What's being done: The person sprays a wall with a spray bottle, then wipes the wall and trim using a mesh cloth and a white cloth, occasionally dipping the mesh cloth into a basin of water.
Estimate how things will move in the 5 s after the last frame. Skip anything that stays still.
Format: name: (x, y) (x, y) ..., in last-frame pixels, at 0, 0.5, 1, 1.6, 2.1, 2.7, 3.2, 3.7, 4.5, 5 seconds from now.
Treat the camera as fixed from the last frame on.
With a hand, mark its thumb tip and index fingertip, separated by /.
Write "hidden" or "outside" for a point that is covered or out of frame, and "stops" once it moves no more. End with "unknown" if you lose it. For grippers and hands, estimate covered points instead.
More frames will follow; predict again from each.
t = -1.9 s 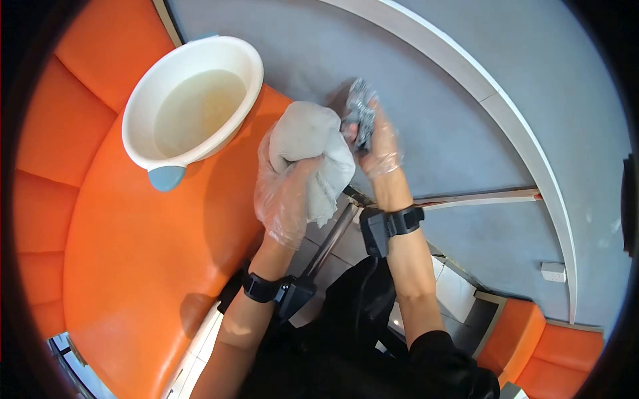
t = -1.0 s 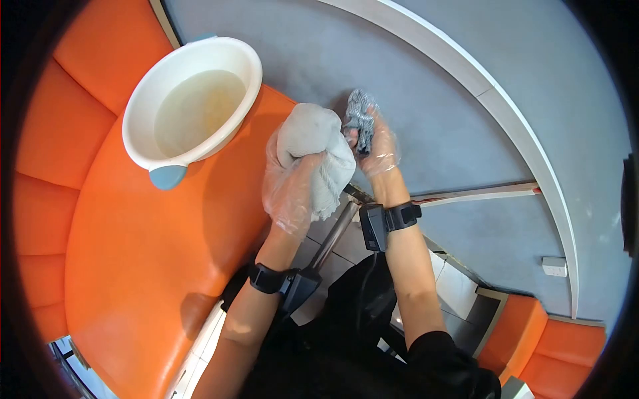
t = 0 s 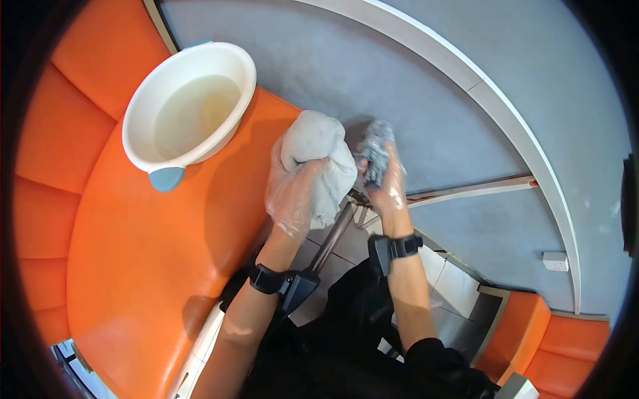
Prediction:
white cloth: (319, 158) (360, 188) (356, 185) (360, 225) (466, 174) (398, 116) (441, 110) (331, 39) (398, 150) (392, 159)
gray mesh cloth: (375, 152) (379, 204) (368, 202) (373, 195) (351, 172) (347, 168) (336, 163) (313, 167) (318, 126) (386, 97)
left hand: (324, 158)/(299, 134) (361, 198)/(348, 164) (374, 201)/(358, 185) (373, 188)/(368, 180) (334, 161)/(340, 158) (321, 153)/(338, 149) (302, 145)/(331, 141) (282, 149)/(319, 141) (309, 114)/(302, 115) (393, 109)/(378, 80)
right hand: (386, 140)/(370, 140) (387, 200)/(374, 190) (376, 189)/(366, 185) (410, 190)/(379, 184) (466, 179)/(492, 186) (391, 144)/(390, 112) (418, 128)/(433, 97) (332, 67)/(305, 46) (395, 164)/(400, 126) (386, 143)/(403, 115)

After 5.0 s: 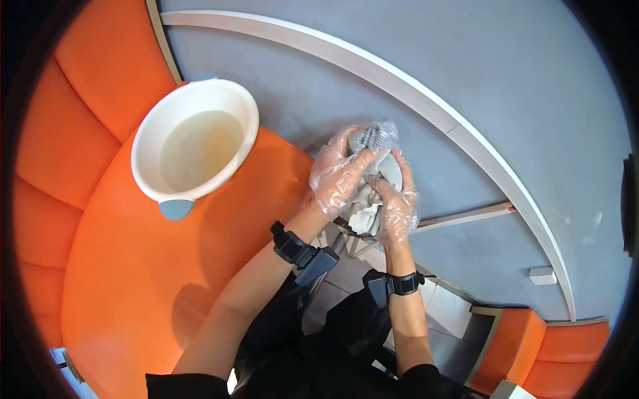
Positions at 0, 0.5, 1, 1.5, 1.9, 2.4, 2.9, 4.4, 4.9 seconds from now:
white cloth: (377, 195) (370, 168) (356, 161) (340, 170) (341, 168) (342, 168) (342, 167) (384, 182) (385, 192)
gray mesh cloth: (371, 140) (318, 89) (331, 89) (337, 101) (331, 100) (343, 112) (339, 116) (364, 131) (365, 159)
left hand: (377, 152)/(365, 124) (329, 98)/(305, 87) (324, 113)/(339, 89) (333, 120)/(341, 103) (324, 119)/(330, 100) (331, 123)/(335, 106) (330, 126)/(333, 107) (351, 147)/(369, 130) (360, 160)/(365, 155)
right hand: (371, 180)/(388, 154) (365, 171)/(383, 141) (351, 166)/(369, 136) (336, 170)/(354, 143) (340, 168)/(358, 143) (338, 167)/(355, 142) (338, 167)/(356, 142) (383, 184)/(400, 159) (385, 195)/(396, 170)

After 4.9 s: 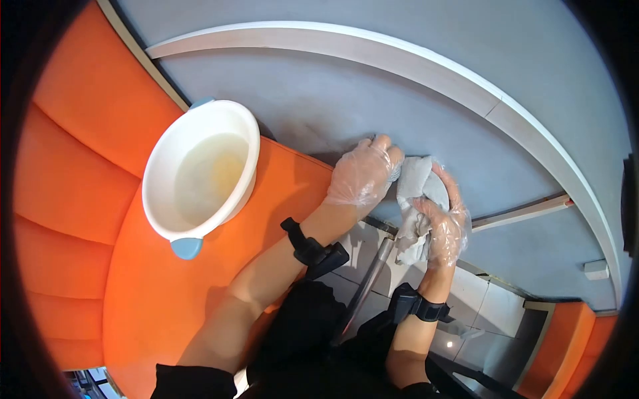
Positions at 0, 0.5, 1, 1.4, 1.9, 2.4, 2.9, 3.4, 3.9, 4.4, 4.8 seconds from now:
white cloth: (419, 199) (419, 208) (434, 234) (526, 273) (519, 272) (510, 240) (338, 83) (399, 198) (596, 235) (564, 167) (599, 227)
gray mesh cloth: (391, 162) (364, 143) (406, 193) (513, 193) (516, 222) (440, 203) (298, 210) (336, 208) (387, 194) (584, 131) hidden
left hand: (385, 164)/(391, 156) (351, 145)/(357, 129) (400, 195)/(407, 182) (502, 209)/(516, 205) (499, 238)/(516, 234) (445, 211)/(433, 192) (313, 223)/(296, 195) (342, 205)/(323, 190) (395, 191)/(378, 175) (565, 143)/(598, 123) unknown
right hand: (420, 204)/(430, 169) (418, 209)/(430, 179) (435, 232)/(449, 203) (533, 275)/(540, 263) (527, 272)/(536, 264) (494, 249)/(528, 237) (345, 126)/(313, 113) (398, 219)/(387, 208) (584, 228)/(614, 239) (530, 178)/(575, 140) (587, 226)/(616, 220)

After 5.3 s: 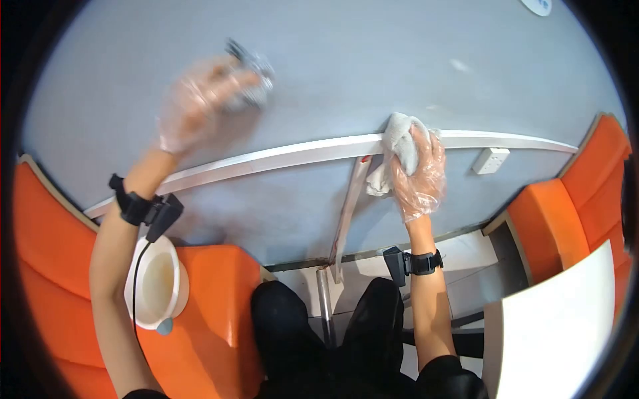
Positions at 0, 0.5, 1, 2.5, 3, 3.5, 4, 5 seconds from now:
white cloth: (399, 148) (458, 99) (461, 95) (306, 138) (331, 137) (328, 193) (320, 241) (510, 394)
gray mesh cloth: (248, 78) (239, 55) (239, 55) (245, 278) (265, 274) (312, 284) (282, 282) (295, 203)
left hand: (224, 94)/(251, 78) (232, 65)/(248, 49) (225, 69)/(250, 48) (250, 290)/(240, 268) (267, 281)/(263, 269) (306, 288)/(305, 270) (286, 287)/(290, 273) (301, 207)/(301, 193)
right hand: (399, 156)/(417, 127) (454, 88)/(487, 88) (455, 101)/(482, 83) (306, 149)/(312, 118) (330, 178)/(337, 144) (319, 247)/(339, 215) (316, 223)/(331, 218) (523, 384)/(537, 379)

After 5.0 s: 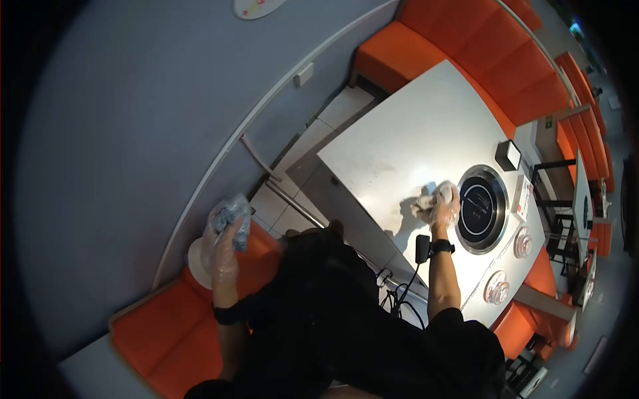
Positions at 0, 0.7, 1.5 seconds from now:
white cloth: (435, 201) (387, 188) (391, 167)
gray mesh cloth: (232, 219) (257, 217) (328, 168)
left hand: (237, 223)/(228, 210) (260, 214)/(254, 203) (325, 160)/(321, 160)
right hand: (438, 194)/(450, 186) (387, 193)/(392, 172) (348, 167)/(339, 153)

